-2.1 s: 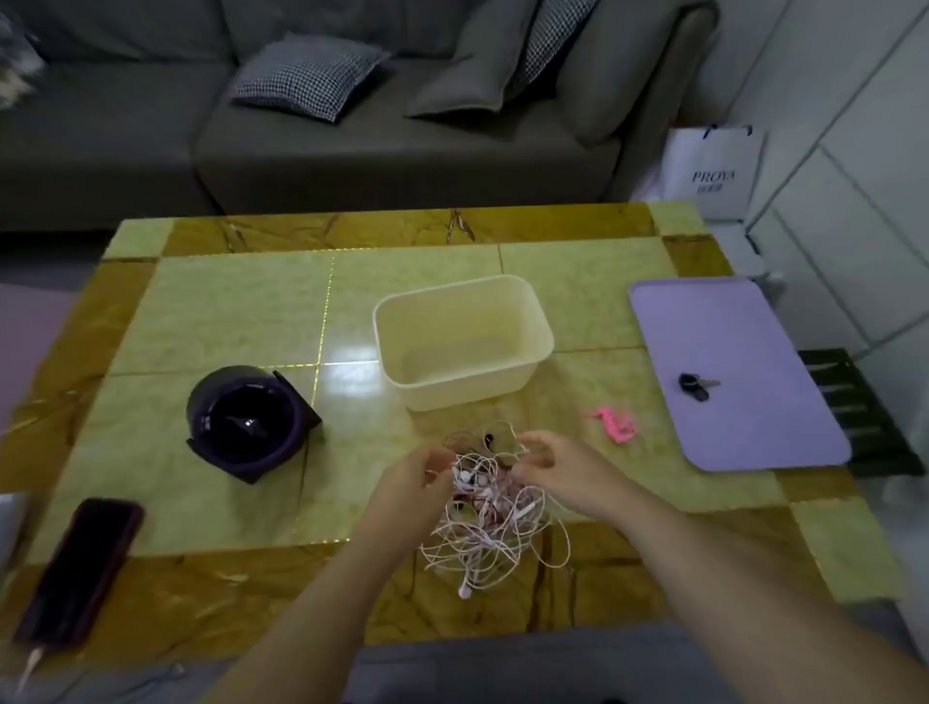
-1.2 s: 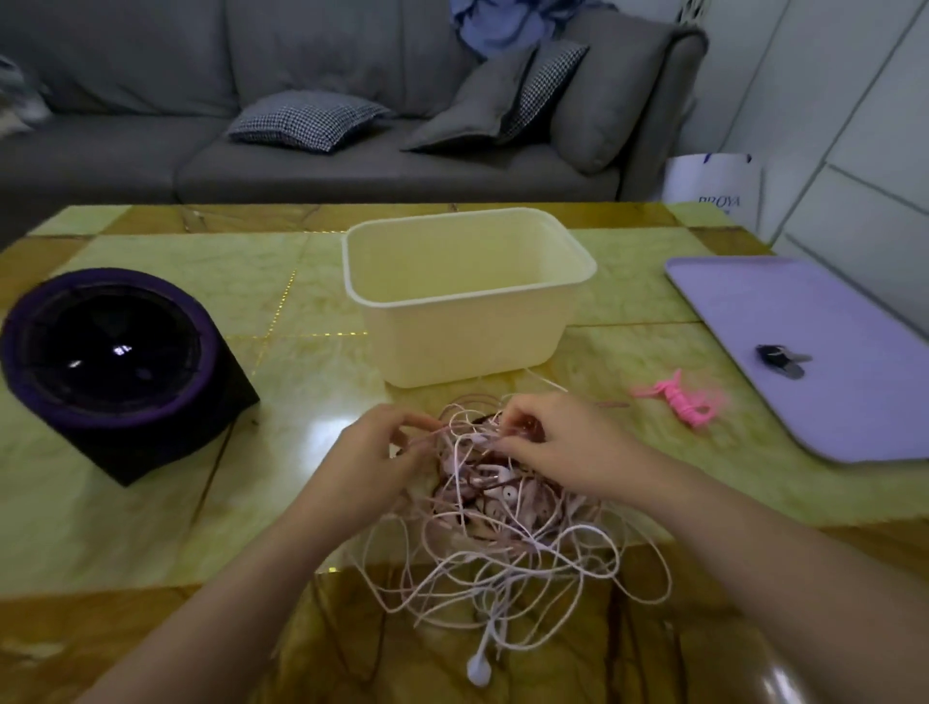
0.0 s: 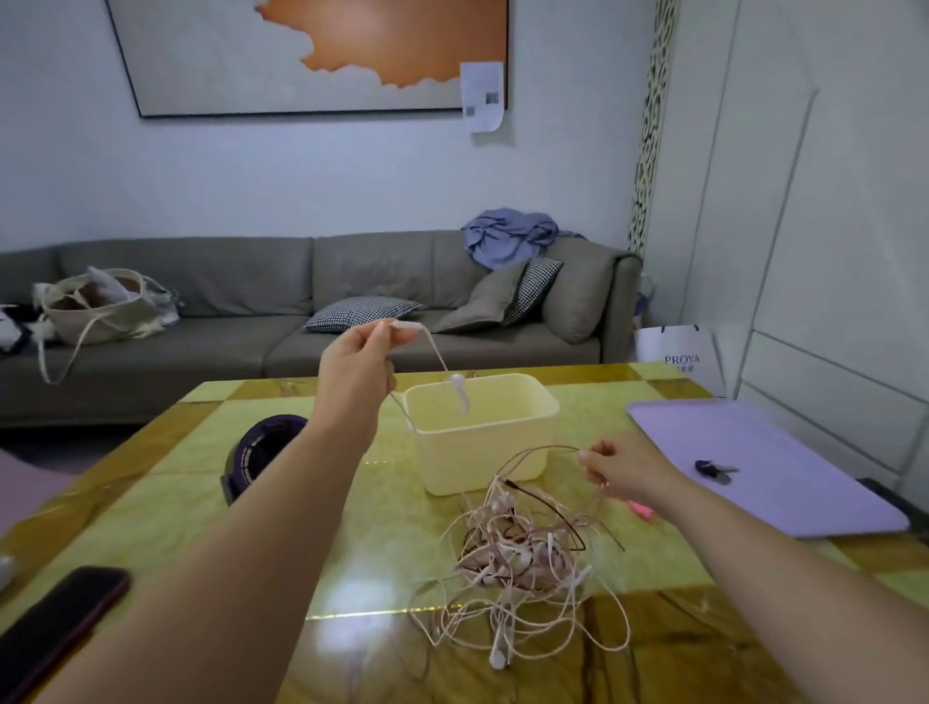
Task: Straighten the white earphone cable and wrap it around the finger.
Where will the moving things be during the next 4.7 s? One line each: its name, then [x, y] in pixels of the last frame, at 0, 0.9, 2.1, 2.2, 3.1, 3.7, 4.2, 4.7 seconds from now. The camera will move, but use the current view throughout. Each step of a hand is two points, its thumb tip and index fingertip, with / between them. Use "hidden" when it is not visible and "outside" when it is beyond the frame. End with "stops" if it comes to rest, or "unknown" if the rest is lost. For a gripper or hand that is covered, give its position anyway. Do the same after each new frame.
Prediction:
white wired earphones: [430, 341] [544, 365] [591, 344] [570, 383] [502, 377] [524, 389] [513, 401] [511, 418]
left hand: [384, 324]/[404, 326] [447, 403]/[449, 401] [447, 391]/[472, 389] [434, 418]/[461, 415] [503, 374]/[512, 379] [505, 396]/[524, 393] [508, 391]/[519, 401] [505, 394]/[516, 404]
right hand: [577, 451]/[583, 470] [586, 341]/[571, 362] [546, 329]/[546, 368] [542, 352]/[550, 390] [515, 375]/[512, 374] [520, 389]/[515, 391] [509, 391]/[512, 403] [501, 396]/[500, 399]

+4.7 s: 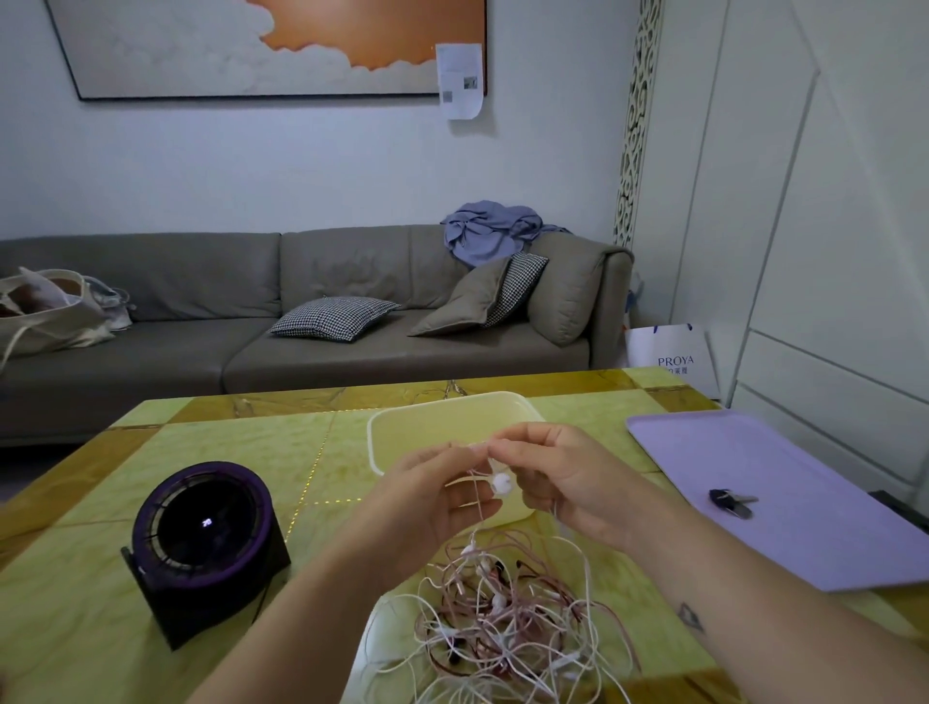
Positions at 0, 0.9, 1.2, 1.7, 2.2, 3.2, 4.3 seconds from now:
white wired earphones: [498, 479] [495, 476] [493, 479] [507, 484] [487, 478] [499, 464] [506, 454]
left hand: [489, 449]/[504, 461] [488, 455]/[493, 470] [487, 461]/[492, 471] [496, 471]/[492, 475] [468, 473]/[476, 483] [497, 473]/[506, 477] [475, 451]/[477, 459]
right hand: [484, 447]/[482, 450] [484, 458]/[498, 455] [482, 466]/[500, 466] [491, 475]/[495, 477] [505, 481]/[511, 501] [501, 450]/[496, 471] [532, 441]/[528, 431]

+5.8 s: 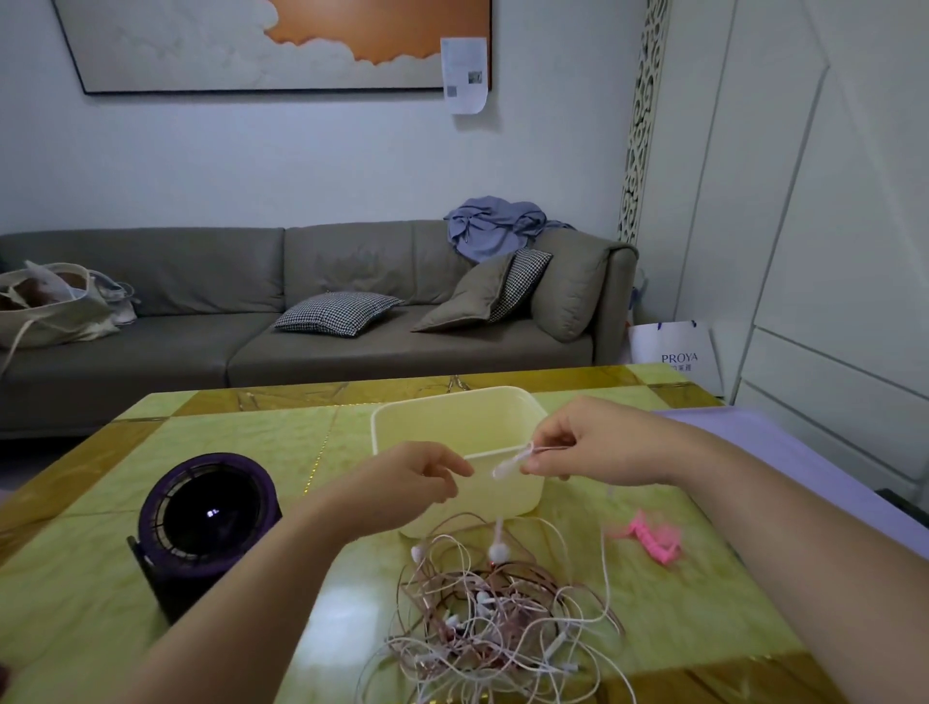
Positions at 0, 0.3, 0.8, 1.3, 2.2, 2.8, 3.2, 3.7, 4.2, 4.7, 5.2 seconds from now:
white wired earphones: [512, 464] [508, 449] [491, 429] [493, 428] [499, 443] [405, 377] [468, 371] [477, 393] [486, 324] [478, 314] [659, 417]
left hand: [449, 478]/[480, 470] [507, 452]/[519, 443] [450, 419]/[467, 435] [496, 423]/[500, 428] [506, 454]/[503, 444] [353, 362]/[358, 366] [451, 415]/[446, 378] [435, 406]/[449, 418] [388, 376]/[404, 406] [493, 378]/[523, 420] [696, 496]/[696, 499]
right hand: [515, 463]/[536, 480] [503, 442]/[494, 459] [515, 415]/[522, 425] [495, 414]/[509, 430] [501, 394]/[495, 422] [570, 449]/[572, 468] [555, 338]/[518, 376] [503, 371]/[495, 376] [627, 287]/[616, 292] [593, 305]/[595, 319] [751, 335]/[765, 337]

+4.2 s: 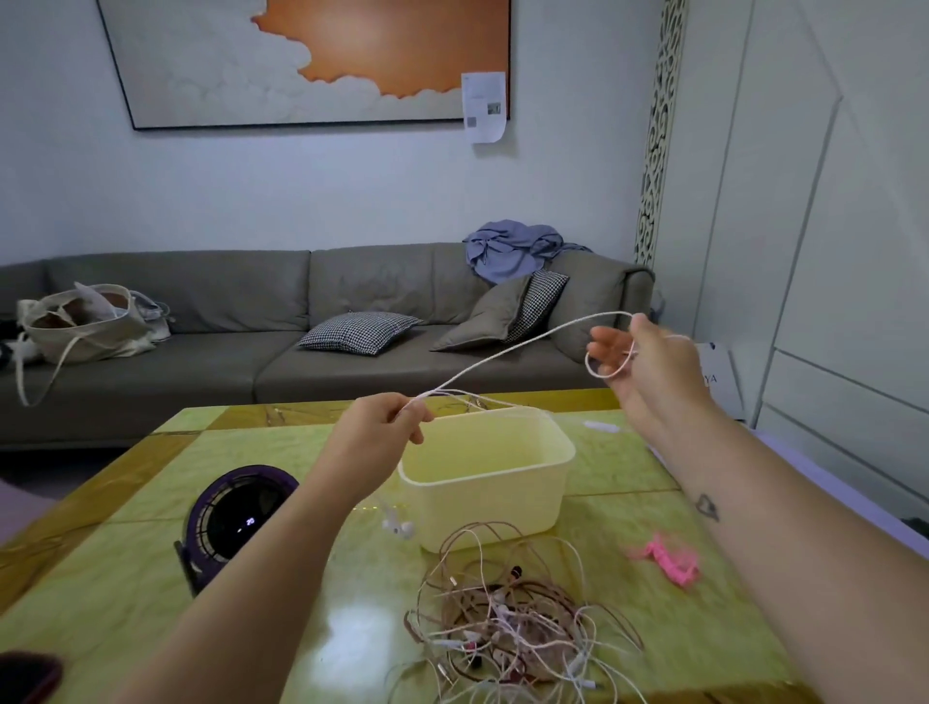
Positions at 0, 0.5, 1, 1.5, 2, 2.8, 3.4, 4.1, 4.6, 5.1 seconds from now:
white wired earphones: [508, 350] [502, 342] [672, 439] [625, 402] [632, 419] [576, 477] [588, 509] [596, 537] [602, 539] [595, 547]
left hand: [418, 396]/[432, 424] [516, 400]/[544, 439] [708, 516]/[709, 519] [607, 380]/[635, 383] [610, 389]/[641, 396] [566, 404]/[575, 425] [574, 450]/[584, 468] [592, 470]/[604, 488] [593, 476]/[606, 494] [582, 486]/[597, 503]
right hand: [640, 317]/[630, 322] [608, 334]/[609, 347] [760, 363]/[772, 365] [763, 457]/[768, 474] [668, 451]/[660, 413] [677, 525]/[675, 552] [662, 546]/[699, 578] [661, 560]/[687, 580] [667, 585]/[665, 580] [670, 566]/[676, 561]

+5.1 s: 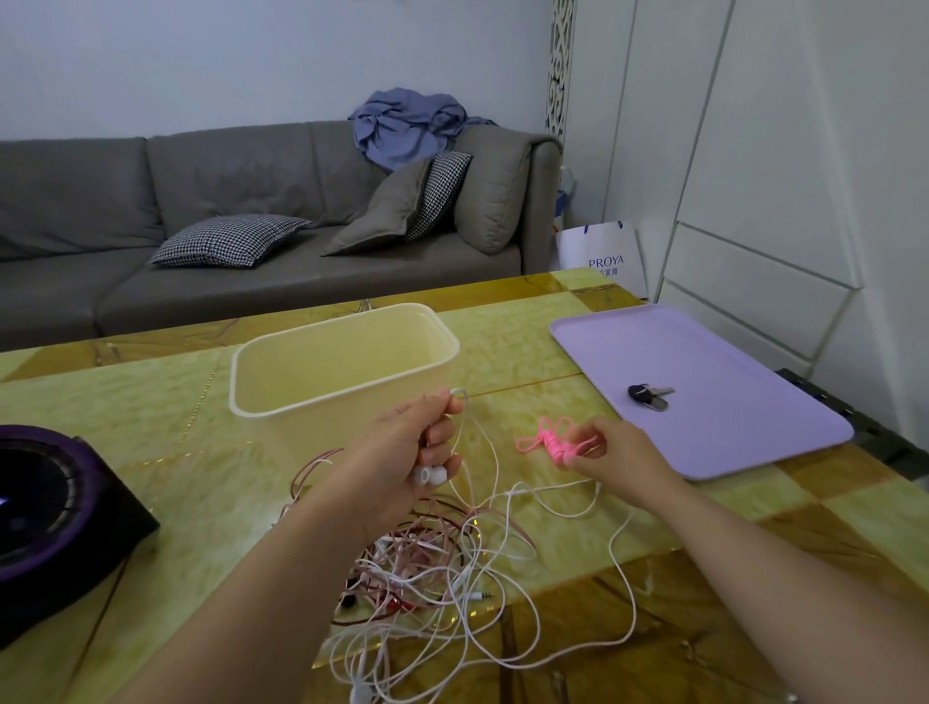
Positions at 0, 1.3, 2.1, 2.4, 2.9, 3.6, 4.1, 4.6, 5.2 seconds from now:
white wired earphones: [464, 462] [534, 482] [533, 484] [535, 482] [537, 479] [553, 479] [547, 464] [500, 426] [476, 455]
single pink cable tie: hidden hidden hidden hidden hidden [603, 455] [606, 448] [628, 493] [670, 572]
left hand: [449, 390]/[465, 409] [560, 454]/[568, 462] [560, 459]/[567, 469] [562, 470]/[567, 470] [576, 476]/[563, 476] [564, 456]/[556, 455] [536, 403]/[547, 427] [515, 319]/[561, 339] [516, 339]/[572, 360]
right hand: [563, 457]/[569, 451] [576, 450]/[576, 437] [577, 470]/[566, 460] [563, 463]/[559, 468] [562, 462]/[566, 469] [585, 442]/[584, 444] [589, 407]/[573, 417] [617, 503]/[622, 512] [536, 473]/[521, 352]

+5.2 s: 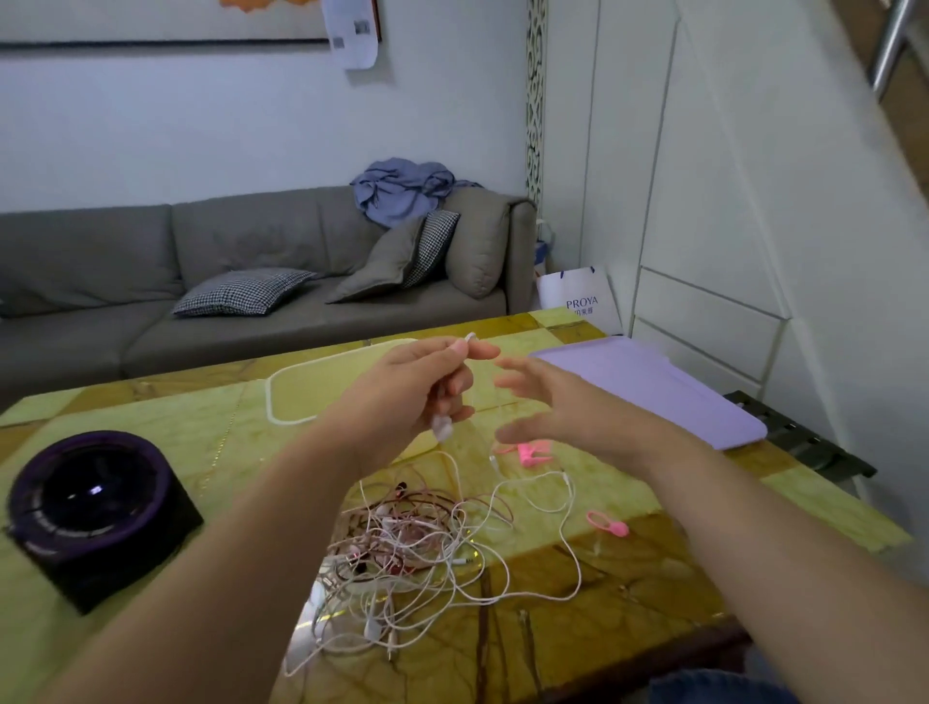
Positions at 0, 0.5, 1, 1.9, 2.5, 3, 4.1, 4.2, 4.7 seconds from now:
white wired earphones: [447, 414] [289, 280] [321, 337] [278, 340] [256, 402] [313, 395] [268, 372] [274, 377] [322, 389]
left hand: [469, 344]/[502, 355] [213, 248]/[231, 279] [237, 418]/[285, 467] [206, 308]/[213, 331] [188, 343]/[196, 347] [313, 363]/[353, 364] [234, 322]/[263, 300] [247, 326]/[275, 306] [318, 341]/[366, 350]
right hand: [490, 435]/[482, 360] [423, 338]/[423, 356] [343, 312]/[344, 324] [416, 366]/[414, 388] [344, 428]/[348, 455] [284, 319]/[310, 344] [313, 416]/[321, 455] [313, 423]/[323, 463] [301, 358]/[328, 399]

